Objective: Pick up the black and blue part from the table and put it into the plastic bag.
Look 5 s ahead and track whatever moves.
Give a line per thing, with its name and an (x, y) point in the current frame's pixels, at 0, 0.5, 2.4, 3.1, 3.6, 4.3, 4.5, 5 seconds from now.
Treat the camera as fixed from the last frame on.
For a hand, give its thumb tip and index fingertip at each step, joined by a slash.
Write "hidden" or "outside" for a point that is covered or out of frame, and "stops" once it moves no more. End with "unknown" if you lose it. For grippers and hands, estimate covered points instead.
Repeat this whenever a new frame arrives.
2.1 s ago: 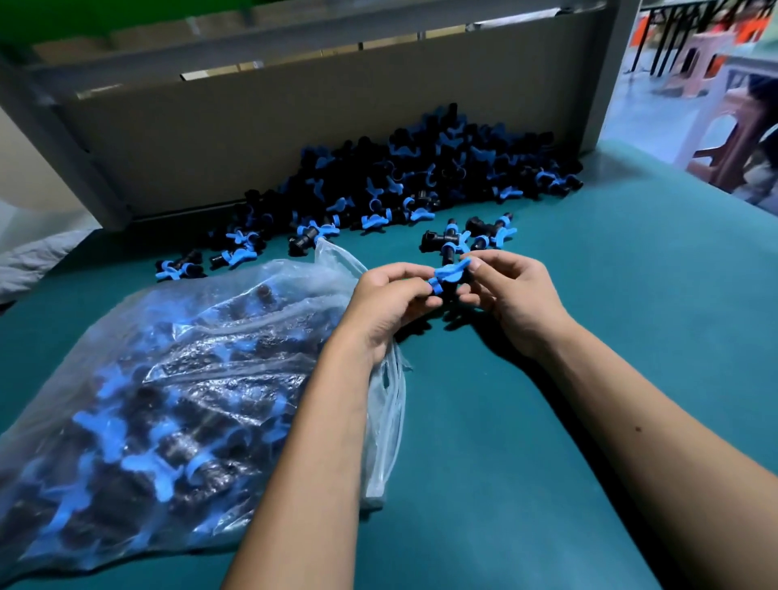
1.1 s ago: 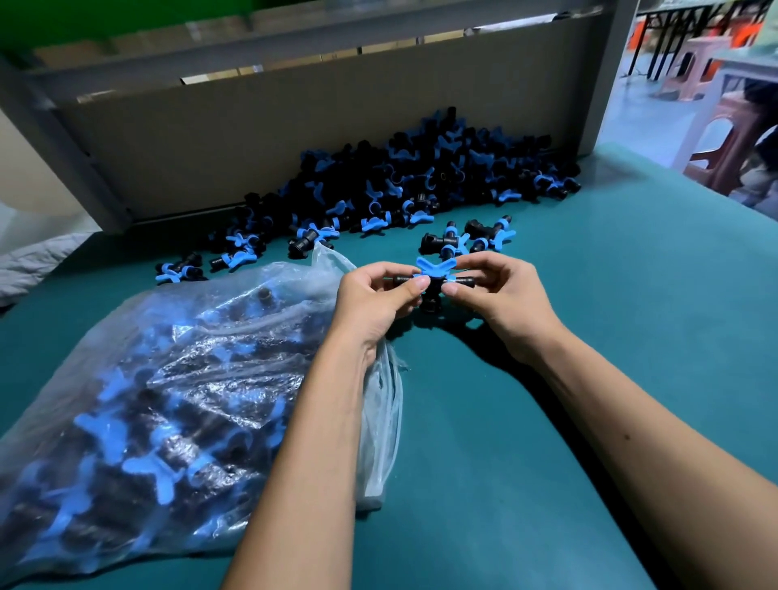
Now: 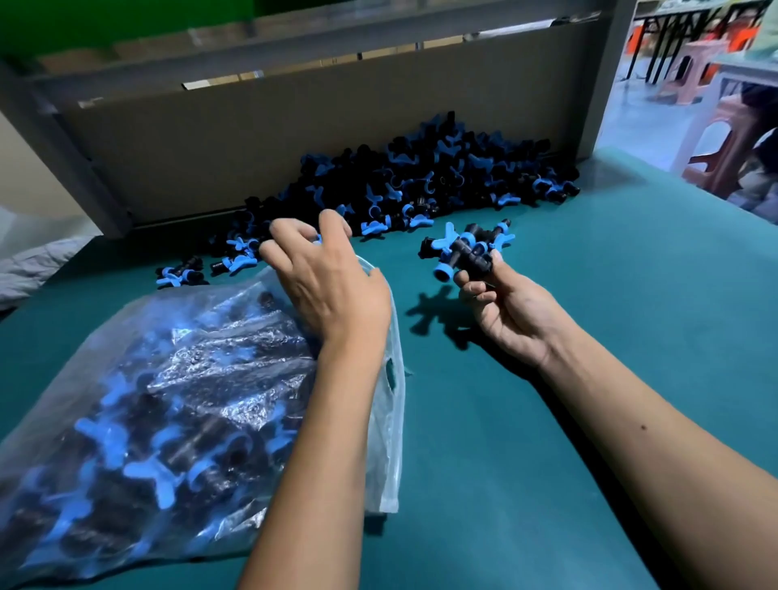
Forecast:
black and blue valve part: (463, 254) (440, 268) hidden hidden hidden hidden hidden hidden
black and blue valve part: (443, 247) (443, 247) (443, 247) (441, 272) (440, 325) (430, 333) (429, 332) (454, 285)
left hand: (358, 268)/(343, 236) (363, 308)/(346, 263) (337, 205)/(354, 193) (400, 280)/(402, 283) (438, 301)/(423, 294) (438, 301)/(415, 300) (434, 299)/(414, 300) (433, 293)/(426, 292)
right hand: (487, 254)/(459, 262) (446, 290)/(446, 267) unknown

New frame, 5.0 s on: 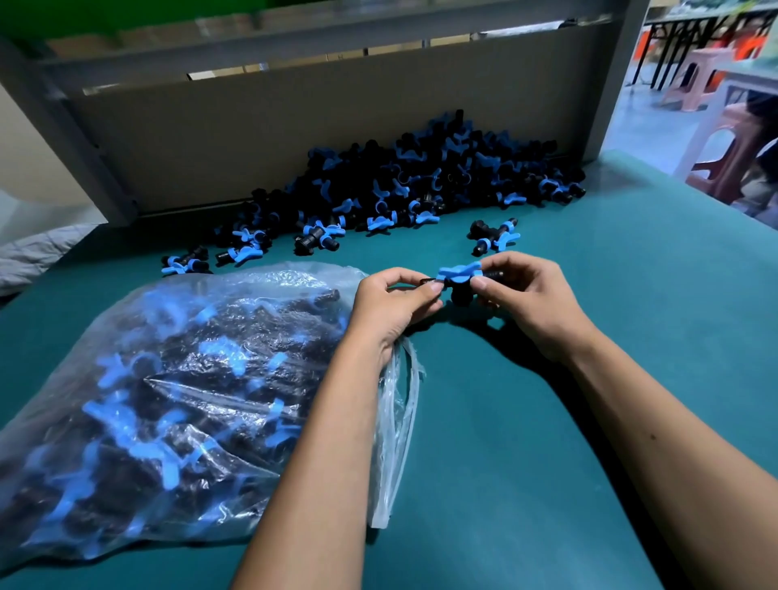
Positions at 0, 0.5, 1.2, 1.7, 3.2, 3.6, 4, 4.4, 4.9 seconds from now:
black and blue valve part: (461, 281) (462, 270) (450, 265) (493, 256) hidden hidden hidden hidden hidden
black and blue valve part: (494, 236) (494, 236) (494, 236) (494, 236) (494, 236) (494, 236) (467, 280) (467, 277) (449, 278)
left hand: (439, 288)/(432, 287) (433, 288)/(427, 272) (432, 268)/(426, 277) (384, 315)/(380, 266) (383, 221)/(388, 223) (398, 258)/(402, 257) (423, 263)/(419, 269) (438, 285)/(438, 275) (423, 274)/(426, 271)
right hand: (472, 281)/(472, 275) (490, 259)/(486, 264) (452, 293)/(472, 270) (494, 261)/(471, 265) (387, 279)/(384, 284) (481, 267)/(470, 238) (459, 294)/(465, 279) (497, 256)/(483, 269) (458, 287)/(455, 275)

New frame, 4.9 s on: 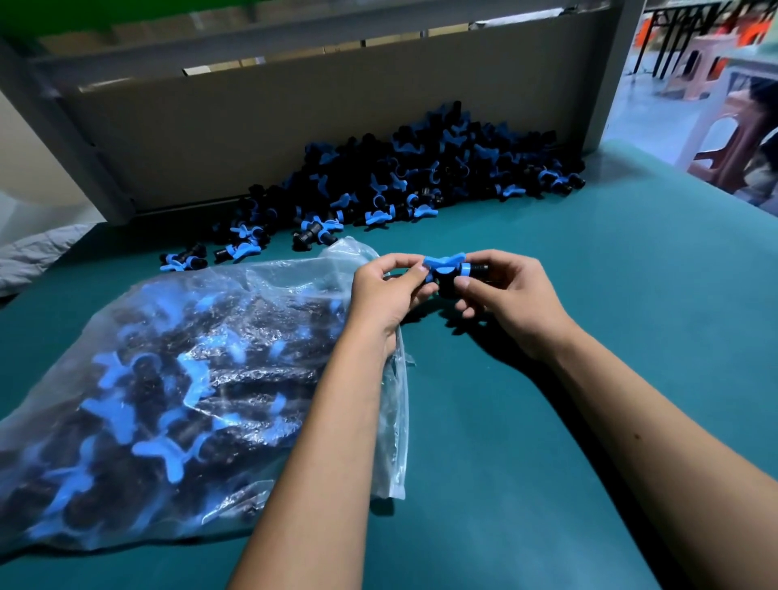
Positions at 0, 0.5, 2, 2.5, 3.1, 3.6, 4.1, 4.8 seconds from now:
clear plastic zip bag of parts: (210, 397) (210, 397) (210, 397) (205, 396) (197, 397) (214, 390) (237, 382) (241, 382)
black and blue valve part: (447, 271) (449, 269) (467, 245) (379, 292) hidden hidden hidden hidden
left hand: (421, 268)/(424, 265) (442, 283)/(437, 265) (395, 310)/(396, 250) (357, 200)/(357, 211) (365, 192)/(367, 199) (393, 251)/(392, 255) (382, 230)/(383, 241) (224, 201)/(215, 201)
right hand: (457, 280)/(454, 269) (459, 270)/(450, 271) (482, 253)/(478, 253) (390, 292)/(379, 275) (368, 290)/(372, 288) (411, 273)/(417, 303) (421, 261)/(422, 295) (287, 222)/(291, 214)

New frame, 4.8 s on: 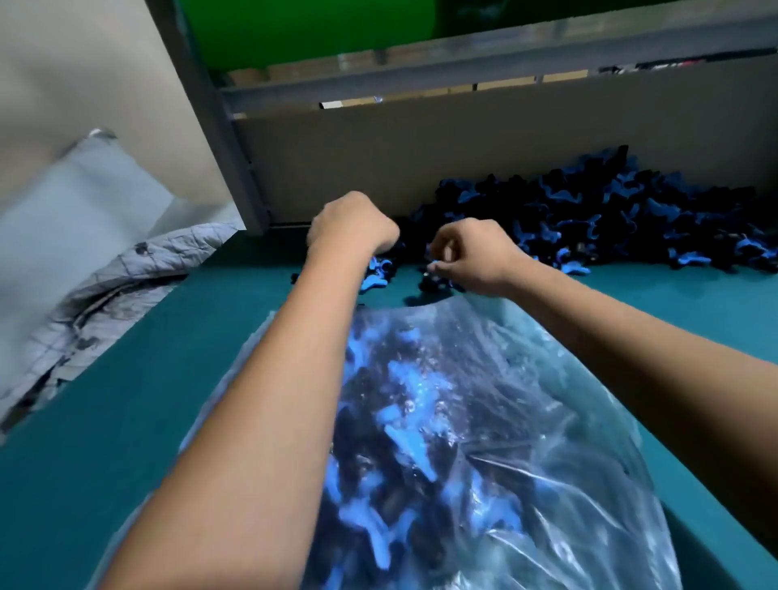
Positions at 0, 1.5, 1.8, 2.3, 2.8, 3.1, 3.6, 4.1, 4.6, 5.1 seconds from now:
clear plastic zip bag of parts: (407, 456) (407, 456) (407, 456) (407, 456) (407, 456) (407, 456) (407, 456) (401, 470) stops
black and blue valve part: (304, 275) (649, 306) (668, 359) (627, 358) (630, 352) (641, 357) (640, 347) (693, 322) (685, 326) (674, 331)
left hand: (377, 240)/(364, 238) (633, 277)/(649, 279) (660, 363)/(665, 347) (618, 357)/(620, 362) (595, 347)/(601, 358) (628, 362)/(630, 364) (650, 338)/(637, 356) (573, 412)/(565, 356) (589, 426)/(549, 352) (539, 393)/(572, 379)
right hand: (431, 267)/(436, 259) (678, 307)/(651, 321) (736, 336)/(683, 352) (674, 367)/(661, 364) (695, 360)/(692, 349) (681, 370)/(681, 358) (641, 386)/(670, 354) (747, 350)/(704, 342) (736, 351)/(710, 345) (722, 351)/(702, 345)

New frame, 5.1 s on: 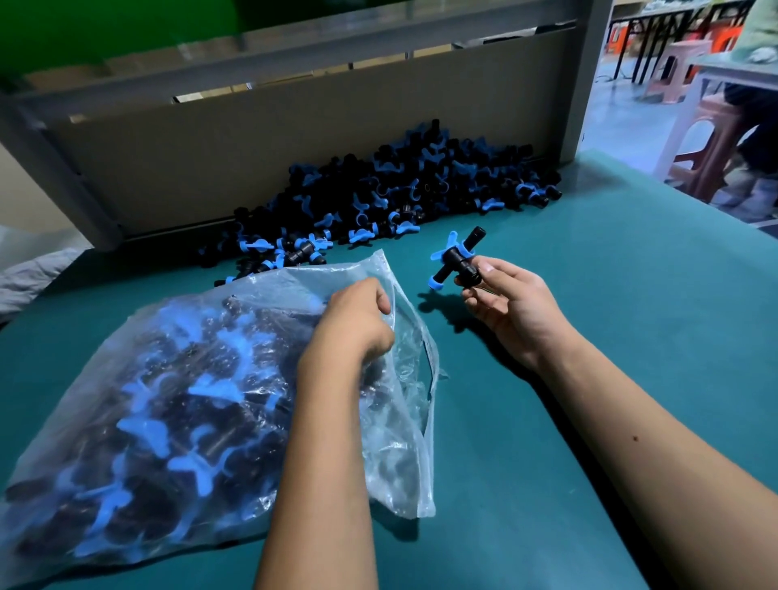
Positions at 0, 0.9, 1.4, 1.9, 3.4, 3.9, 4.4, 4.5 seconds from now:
clear plastic zip bag of parts: (229, 416) (227, 415) (204, 415) (197, 423) (219, 413) stops
black and blue valve part: (457, 259) (405, 311) (338, 323) hidden hidden hidden hidden hidden
black and blue valve part: (233, 280) (233, 280) (233, 280) (233, 280) (471, 299) (443, 298) stops
left hand: (360, 329)/(384, 312) (362, 252)/(358, 244) (360, 257)/(356, 252) (314, 265)/(322, 260) (461, 280)/(443, 267) (434, 303)/(426, 292) (425, 303)/(408, 287) (435, 311)/(419, 290)
right hand: (477, 265)/(465, 264) (429, 324)/(421, 302) (322, 346)/(302, 327) (315, 240)/(306, 236) (467, 272)/(464, 272) (460, 285)/(463, 281) (460, 288)/(464, 272) (454, 296)/(456, 281)

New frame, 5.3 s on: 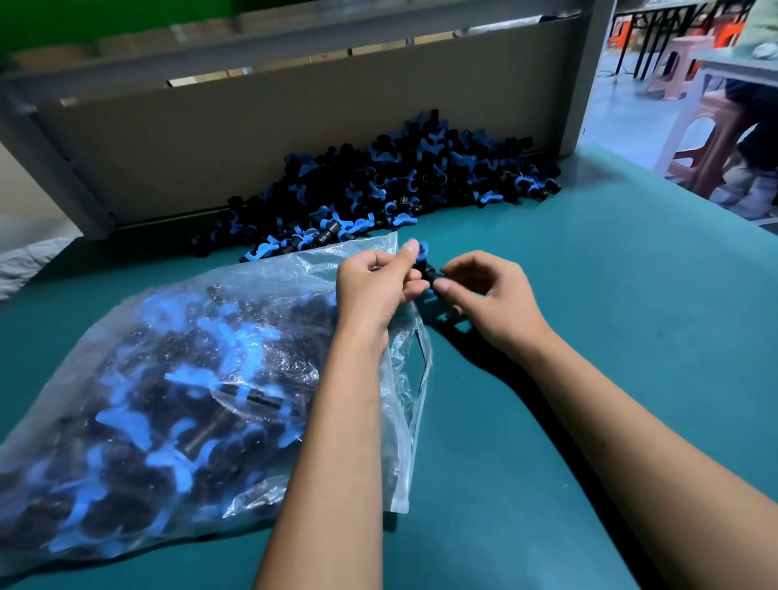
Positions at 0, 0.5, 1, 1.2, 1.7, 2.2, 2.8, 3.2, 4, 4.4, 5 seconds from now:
clear plastic zip bag of parts: (209, 404) (210, 404) (205, 406) (207, 408) (206, 408) (206, 411) (205, 406) (202, 397) (195, 417) stops
black and blue valve part: (424, 268) (444, 245) (435, 258) (428, 262) (424, 266) (419, 298) (412, 293) (333, 330) hidden hidden hidden
black and blue valve part: (328, 231) (328, 231) (328, 231) (328, 231) (328, 231) (328, 231) (328, 231) (328, 231) (328, 231) (328, 231) (424, 282)
left hand: (413, 243)/(408, 266) (372, 323)/(371, 273) (348, 310)/(371, 263) (362, 323)/(365, 277) (343, 306)/(370, 277) (394, 339)/(363, 312) (317, 273)/(337, 263) (314, 207)/(323, 203) (338, 298)/(357, 283) (334, 299)/(353, 285) (357, 259)/(361, 256)
right hand: (439, 285)/(445, 279) (468, 260)/(457, 240) (441, 276)/(453, 268) (434, 280)/(446, 271) (430, 288)/(444, 274) (437, 309)/(430, 298) (431, 307)/(425, 296) (312, 349)/(308, 344) (370, 255)/(355, 247) (345, 269)/(314, 237) (442, 279)/(435, 274)

